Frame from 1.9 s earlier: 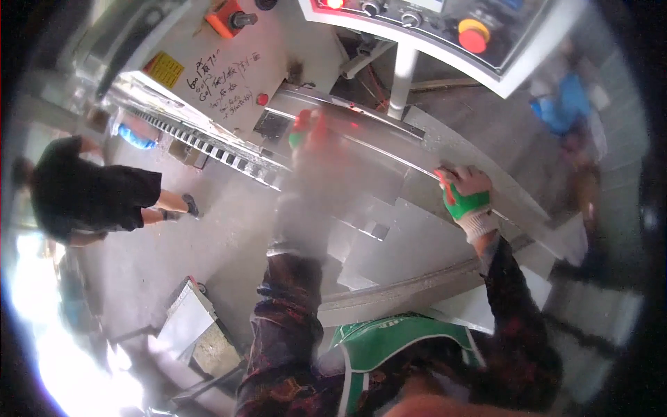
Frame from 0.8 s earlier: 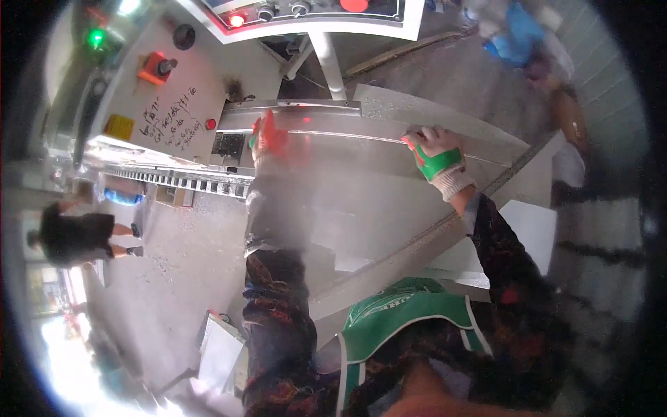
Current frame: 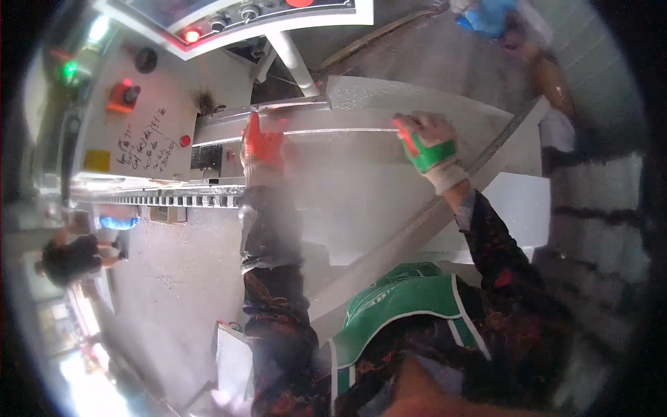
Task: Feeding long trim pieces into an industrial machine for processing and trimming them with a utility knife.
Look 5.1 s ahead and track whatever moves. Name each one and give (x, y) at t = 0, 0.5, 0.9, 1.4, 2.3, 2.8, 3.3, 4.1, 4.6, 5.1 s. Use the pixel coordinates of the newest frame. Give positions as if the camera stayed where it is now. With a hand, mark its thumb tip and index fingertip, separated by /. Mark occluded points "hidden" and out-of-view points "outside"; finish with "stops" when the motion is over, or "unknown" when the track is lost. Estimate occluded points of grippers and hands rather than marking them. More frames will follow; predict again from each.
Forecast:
long grey trim strip: (318, 121) (271, 138) (273, 130) (272, 115) (227, 156) hidden hidden hidden hidden hidden
long grey trim strip: (427, 222) (427, 222) (427, 222) (427, 222) (427, 222) (372, 236) (298, 267) (307, 379) (293, 370) (274, 375)
left hand: (255, 115)/(261, 116) (219, 143)/(225, 137) (311, 315)/(299, 305) (374, 358)/(370, 354) (315, 350)/(310, 343) (349, 353)/(344, 348) (355, 319)/(330, 313) (309, 376)/(307, 359) (280, 367)/(279, 352) (254, 377)/(250, 363)
right hand: (402, 136)/(398, 124) (372, 129)/(367, 124) (356, 115)/(349, 107) (321, 101)/(318, 90) (411, 256)/(394, 219) (431, 213)/(409, 188) (390, 248)/(361, 224) (337, 359)/(307, 338) (341, 356)/(300, 336) (371, 319)/(328, 297)

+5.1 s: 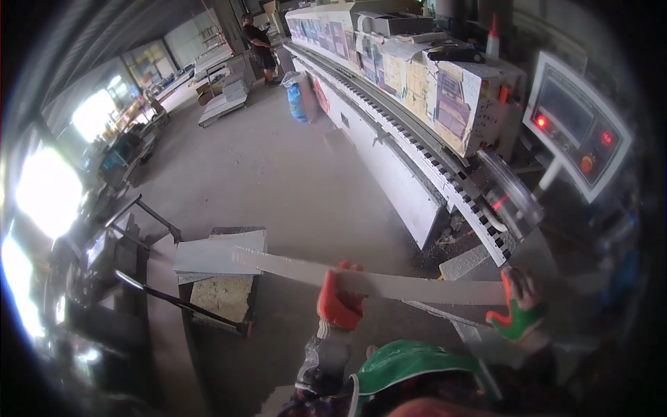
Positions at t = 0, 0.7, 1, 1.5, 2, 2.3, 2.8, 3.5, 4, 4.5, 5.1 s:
long grey trim strip: (388, 287) (412, 295) (396, 270) (324, 283) (307, 297) (301, 305) (327, 280) (493, 238) (548, 263) (546, 244) (536, 236)
left hand: (331, 274)/(348, 264) (339, 272)/(358, 258) (338, 267)/(359, 244) (323, 293)/(340, 269) (303, 302)/(310, 284) (296, 310)/(302, 292) (331, 293)/(339, 275) (472, 243)/(479, 230) (530, 257)/(524, 249) (525, 223)/(524, 224) (523, 220)/(523, 220)
right hand: (490, 319)/(508, 272) (516, 324)/(534, 288) (500, 325)/(519, 292) (435, 343)/(446, 313) (412, 353)/(416, 323) (412, 352)/(417, 322) (429, 357)/(437, 328) (534, 350)/(555, 326) (558, 360)/(572, 346) (571, 333)/(576, 321) (569, 333)/(573, 322)

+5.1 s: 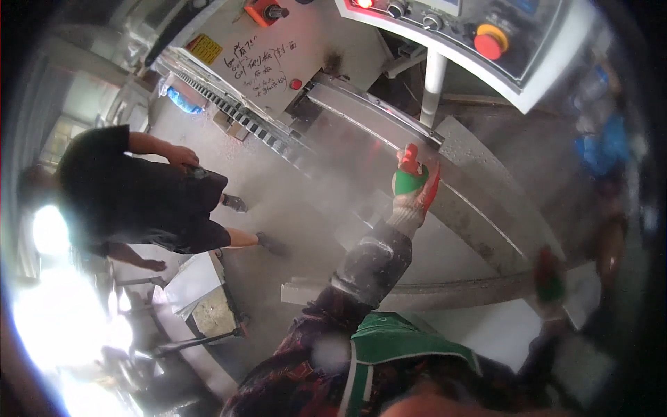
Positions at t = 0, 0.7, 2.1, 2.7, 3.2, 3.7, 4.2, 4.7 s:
long grey trim strip: (440, 169) (419, 162) (429, 157) (422, 144) (415, 145) (394, 120) (380, 108) hidden
left hand: (409, 153)/(410, 151) (368, 125)/(363, 121) (347, 104)/(351, 106) (424, 135)/(417, 124) (372, 109)/(372, 106) (329, 221)/(349, 208) (283, 313)/(280, 293) (288, 332)/(293, 321)
right hand: (541, 273)/(545, 255) (506, 242)/(512, 220) (458, 196)/(459, 182) (446, 173)/(449, 162) (472, 197)/(477, 186) (451, 174)/(450, 161) (424, 145)/(430, 141) (390, 158)/(396, 145)

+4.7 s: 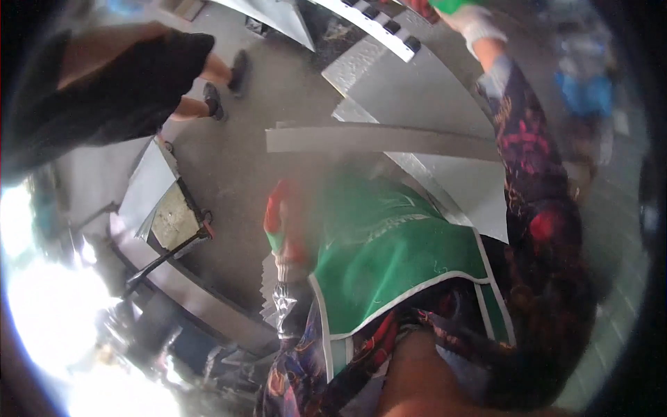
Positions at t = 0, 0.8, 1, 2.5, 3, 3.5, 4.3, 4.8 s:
long grey trim strip: (427, 141) (427, 141) (427, 141) (455, 123) (457, 72) (442, 33) (455, 19) (453, 12)
left hand: (285, 198)/(285, 184) (236, 260)/(235, 247) (191, 375)/(186, 370) (425, 106)/(443, 94) (477, 66)/(481, 71) (427, 15)/(424, 2) outside (448, 17)/outside
right hand: outside (491, 139)/(490, 113) (489, 139)/(490, 119) (515, 209)/(550, 174) (528, 190)/(548, 167) (530, 159)/(542, 140) (533, 127)/(542, 110) (540, 136)/(550, 115)

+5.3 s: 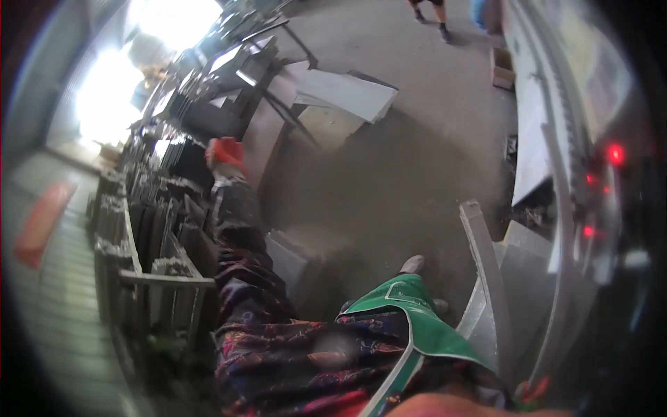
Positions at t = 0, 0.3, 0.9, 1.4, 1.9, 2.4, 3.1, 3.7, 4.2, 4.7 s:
long grey trim strip: (565, 255) (521, 207) (517, 220) (513, 233) (530, 248) (549, 290) (574, 312) (583, 298) (592, 281) (594, 263)
left hand: (201, 146)/(204, 145) (153, 182)/(156, 178) (149, 183)/(152, 180) (239, 89)/(244, 87) (383, 191)/(383, 194) (515, 262)/(522, 244) (587, 279)/(588, 262) (596, 263)/(594, 264) (599, 236)/(600, 238) (602, 206)/(598, 205)
right hand: (526, 375)/(548, 366) (535, 321)/(558, 307) unknown

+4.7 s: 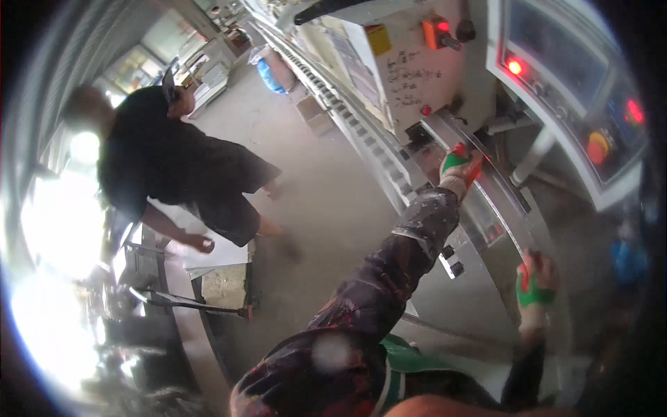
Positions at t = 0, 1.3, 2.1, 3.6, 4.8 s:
long grey trim strip: (505, 211) (496, 208) (524, 252) (493, 171) hidden
long grey trim strip: (459, 342) (459, 342) (459, 342) (459, 342) (489, 304)
left hand: (472, 154)/(468, 157) (440, 143)/(439, 132) (463, 138)/(460, 131) (363, 336)/(359, 324) (449, 316)/(452, 295)
right hand: (523, 270)/(530, 251) (507, 240)/(509, 232) (530, 289)/(536, 282) (508, 208)/(515, 194) (520, 373)/(540, 352)

